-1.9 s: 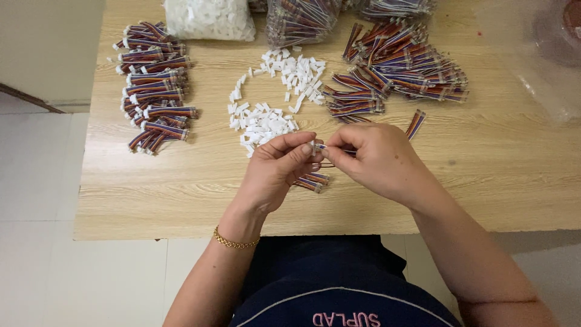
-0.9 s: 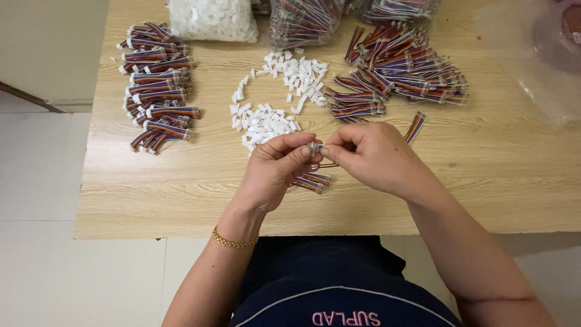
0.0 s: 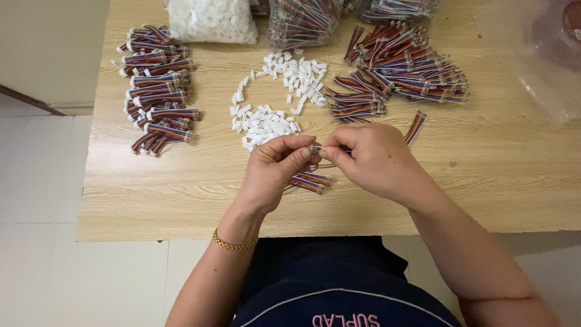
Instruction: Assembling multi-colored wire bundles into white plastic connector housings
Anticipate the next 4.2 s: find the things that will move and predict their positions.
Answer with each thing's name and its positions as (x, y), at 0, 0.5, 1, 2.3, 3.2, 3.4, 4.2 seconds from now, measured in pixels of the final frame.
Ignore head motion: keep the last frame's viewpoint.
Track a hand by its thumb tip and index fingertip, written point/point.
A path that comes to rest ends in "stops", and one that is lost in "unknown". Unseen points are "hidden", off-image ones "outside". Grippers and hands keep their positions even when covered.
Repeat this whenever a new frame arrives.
right hand: (327, 150)/(331, 155) (325, 148)/(328, 152) (326, 146)/(333, 151) (320, 144)/(327, 152) (326, 150)/(332, 156) (317, 155)/(322, 165) (314, 155)/(316, 164)

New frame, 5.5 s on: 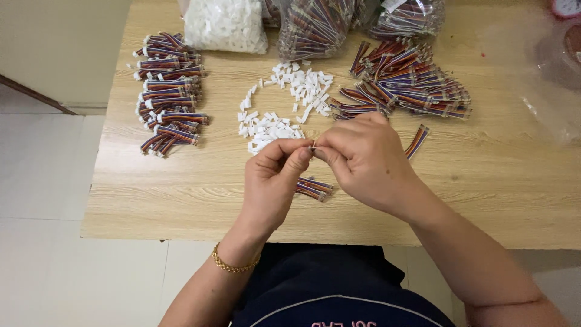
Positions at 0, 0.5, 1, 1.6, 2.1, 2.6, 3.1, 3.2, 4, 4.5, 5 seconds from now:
multi-colored wire bundle: (327, 153) (324, 158) (328, 149) (334, 150) (330, 149) (326, 154) (321, 148) (321, 149) (319, 152) (316, 138) (326, 146)
white plastic connector housing: (309, 149) (306, 155) (304, 146) (305, 146) (304, 147) (302, 151) (295, 148) (295, 149) (301, 148) (281, 137) (285, 146)
left hand: (306, 150)/(310, 143) (304, 153)/(308, 147) (301, 141)/(306, 135) (299, 145)/(306, 141) (299, 144)/(304, 141) (300, 151)/(303, 145) (287, 142)/(297, 142) (287, 141)/(298, 141) (298, 147)/(301, 141) (275, 130)/(283, 128) (302, 144)/(302, 137)
right hand: (314, 149)/(322, 158) (311, 152)/(320, 162) (320, 141)/(315, 144) (316, 147)/(319, 150) (314, 152)/(318, 155) (305, 155)/(311, 158) (312, 150)/(310, 152) (314, 155)/(312, 154) (310, 149)/(317, 155) (339, 142)/(333, 143) (347, 149)/(342, 146)

